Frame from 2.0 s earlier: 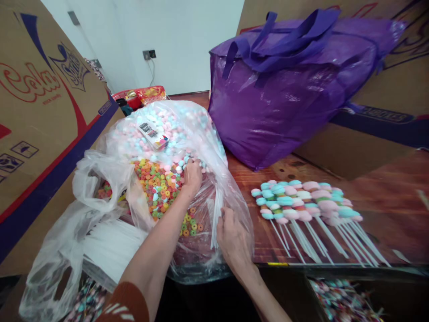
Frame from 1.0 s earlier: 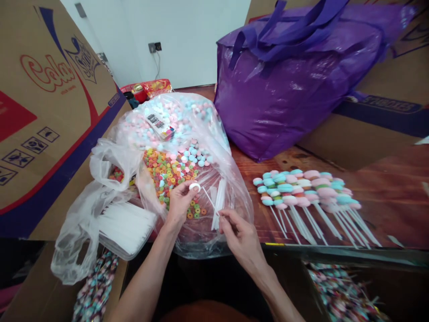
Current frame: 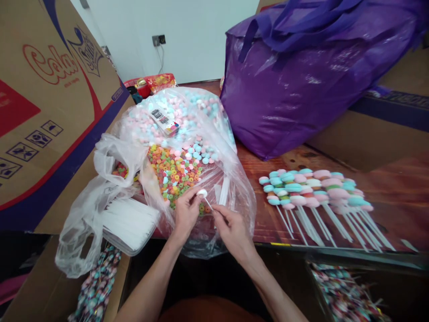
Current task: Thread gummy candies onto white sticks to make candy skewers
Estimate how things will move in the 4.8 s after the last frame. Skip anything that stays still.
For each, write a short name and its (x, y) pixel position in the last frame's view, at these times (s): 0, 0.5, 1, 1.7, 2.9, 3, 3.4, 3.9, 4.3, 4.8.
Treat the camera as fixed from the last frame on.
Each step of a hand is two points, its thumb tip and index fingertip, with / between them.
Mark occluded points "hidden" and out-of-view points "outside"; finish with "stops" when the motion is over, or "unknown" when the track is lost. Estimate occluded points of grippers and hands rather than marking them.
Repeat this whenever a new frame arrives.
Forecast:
white stick: (210, 207) (217, 204) (215, 206) (214, 205) (219, 203) (220, 201) (219, 200) (218, 200) (225, 198) (218, 199)
white and pink marshmallow: (202, 193) (212, 195) (211, 197) (209, 195) (217, 197) (217, 195) (216, 196) (216, 196) (223, 193) (216, 194)
orange gummy ring: hidden hidden hidden (201, 183) (215, 192) (215, 190) (214, 190) (213, 190) (221, 187) (213, 188)
blue and white marshmallow: hidden hidden hidden hidden hidden hidden hidden hidden (210, 164) (207, 180)
left hand: (202, 195)/(206, 188) (201, 184)/(208, 179) (195, 179)/(200, 178) (205, 187)/(203, 180) (201, 168)/(206, 167) (202, 162)/(207, 159) (208, 162)/(210, 155) (209, 157)/(215, 156) (211, 166)/(212, 162) (211, 183)/(208, 174)
right hand: (214, 211)/(206, 209) (218, 205)/(212, 207) (218, 209)/(212, 210) (217, 210)/(210, 208) (221, 201)/(218, 207) (220, 201)/(218, 208) (220, 201)/(216, 208) (219, 201)/(215, 206) (225, 199)/(220, 203) (219, 201)/(213, 203)

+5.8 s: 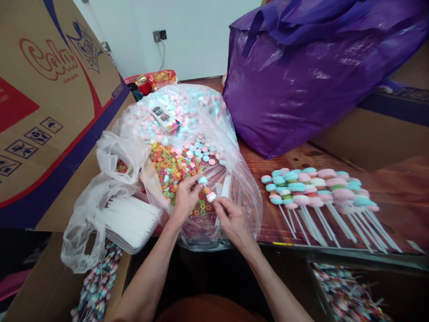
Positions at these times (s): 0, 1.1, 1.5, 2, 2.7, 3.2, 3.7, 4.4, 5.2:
white stick: (214, 202) (218, 200) (218, 200) (218, 200) (216, 200) (208, 203) (208, 205) (210, 204) (224, 198)
white and pink marshmallow: (211, 197) (214, 195) (216, 194) (216, 195) (213, 196) (205, 198) (204, 200) (207, 200) (223, 193)
orange gummy ring: (208, 191) (212, 191) (214, 190) (214, 191) (211, 191) (201, 193) (201, 196) (204, 194) (221, 188)
blue and white marshmallow: (202, 181) (210, 187) (212, 186) (212, 186) (209, 186) (198, 188) (198, 191) (201, 190) (220, 184)
yellow-orange gummy ring: hidden hidden hidden hidden hidden (191, 180) (193, 184) (198, 185) (219, 179)
left hand: (203, 185)/(204, 175) (196, 186)/(205, 178) (194, 183)/(198, 182) (190, 188)/(194, 186) (188, 188)/(195, 187) (194, 180)/(193, 179) (197, 185)/(196, 184) (199, 183)/(201, 183) (199, 161)/(202, 157)
right hand: (214, 202)/(211, 207) (218, 200)/(215, 206) (218, 200)/(215, 206) (218, 200)/(215, 206) (216, 201)/(213, 206) (210, 205)/(203, 203) (210, 207)/(204, 209) (212, 206)/(209, 212) (225, 200)/(222, 206)

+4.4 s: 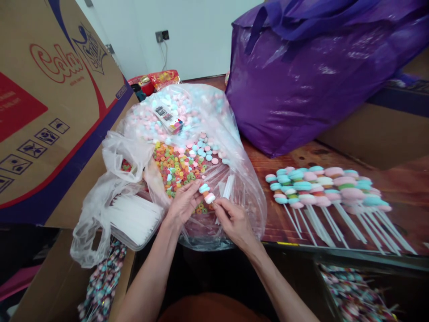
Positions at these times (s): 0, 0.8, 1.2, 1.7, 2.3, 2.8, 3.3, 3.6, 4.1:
white stick: (213, 203) (227, 197) (227, 197) (225, 198) (226, 198) (217, 201) stops
white and pink marshmallow: (210, 199) (226, 192) (225, 192) (223, 193) (224, 193) (214, 197) stops
orange gummy ring: (207, 193) (224, 187) (223, 188) (221, 189) (222, 189) (211, 192) (210, 194) stops
blue and white marshmallow: (204, 189) (223, 183) (222, 183) (219, 184) (220, 184) (209, 187) (207, 189) stops
yellow-orange gummy ring: (201, 184) (222, 178) (220, 179) (217, 179) (217, 179) (206, 183) (204, 185) (205, 184) (207, 187)
left hand: (202, 181)/(204, 182) (202, 160)/(205, 157) (193, 156)/(195, 154) (193, 158)/(196, 156) (207, 177)/(206, 176) (200, 177)/(198, 172) (199, 178)/(198, 172) (202, 181)/(201, 175) (201, 186)/(207, 178)
right hand: (215, 205)/(212, 211) (228, 199)/(225, 205) (227, 199)/(224, 206) (226, 199)/(222, 205) (225, 200)/(222, 205) (217, 203)/(215, 208) (216, 204)/(214, 211) stops

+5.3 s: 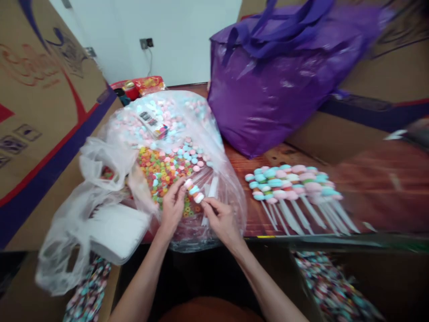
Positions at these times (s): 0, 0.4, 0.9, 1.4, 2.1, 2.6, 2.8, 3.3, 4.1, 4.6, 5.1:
white stick: (202, 202) (283, 190) hidden hidden hidden hidden hidden hidden hidden hidden hidden
white and pink marshmallow: (199, 198) (278, 185) hidden hidden hidden hidden hidden hidden hidden hidden hidden
orange gummy ring: (196, 194) (275, 179) hidden hidden hidden hidden hidden hidden hidden hidden hidden
blue and white marshmallow: (194, 190) (273, 175) hidden hidden hidden hidden hidden hidden hidden hidden hidden
yellow-orange gummy ring: (191, 186) (270, 169) hidden hidden hidden hidden hidden hidden hidden hidden hidden
pink marshmallow: (188, 183) (268, 164) hidden hidden hidden hidden hidden hidden hidden hidden hidden
white stick: hidden hidden hidden hidden (218, 190) (218, 193) (220, 192) (220, 192) (208, 203) (198, 205) (201, 214)
blue and pink marshmallow: hidden hidden hidden hidden hidden (200, 182) (195, 186) (196, 188) (194, 190) (186, 187) (190, 197)
left hand: (184, 187)/(185, 179) (183, 189)/(183, 182) (185, 191)/(188, 184) (187, 183)/(193, 178) (196, 162)/(200, 160) (200, 178)/(202, 179) (192, 187)/(194, 187) (196, 187)/(199, 191) (193, 191)/(196, 184) (186, 186)/(188, 181) (189, 197)/(194, 192)
right hand: (201, 204)/(197, 207) (282, 195)/(271, 194) (266, 197)/(259, 193) (215, 204)/(213, 198) (218, 202)/(216, 203) (218, 200)/(216, 199) (218, 198)/(216, 199) (217, 197)/(217, 200) (208, 208)/(206, 213) (201, 211)/(195, 207) (198, 212)/(193, 211)

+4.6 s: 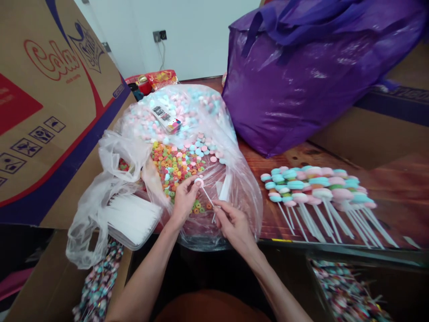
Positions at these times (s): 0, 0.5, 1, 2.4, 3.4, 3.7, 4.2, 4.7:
white stick: (210, 201) (214, 210) (220, 206) (215, 205) stops
blue and pink marshmallow: (199, 182) (203, 193) (215, 198) (210, 196) (212, 194) (209, 195) stops
left hand: (200, 181)/(201, 176) (202, 192)/(207, 188) (213, 198)/(220, 194) (195, 178)/(199, 177) (201, 180)/(203, 175) (206, 181)/(204, 177) (204, 183)/(201, 179) (204, 186)/(200, 180)
right hand: (214, 208)/(208, 203) (211, 208)/(205, 207) (216, 203)/(213, 211) (214, 205)/(210, 211) stops

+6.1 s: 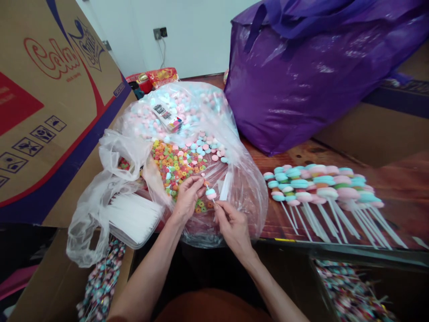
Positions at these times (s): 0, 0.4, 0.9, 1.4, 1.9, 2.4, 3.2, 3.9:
left hand: (205, 179)/(203, 180) (203, 180)/(206, 180) (202, 189)/(203, 180) (206, 186)/(204, 179) (205, 188)/(207, 182) (205, 189)/(208, 185) (198, 181)/(198, 177) (199, 182)/(202, 182)
right hand: (216, 207)/(210, 208) (215, 206)/(209, 208) (215, 206)/(209, 209) (213, 207)/(208, 209) (213, 207)/(209, 213) (212, 204)/(210, 212) (208, 200)/(205, 208) (207, 203)/(203, 208)

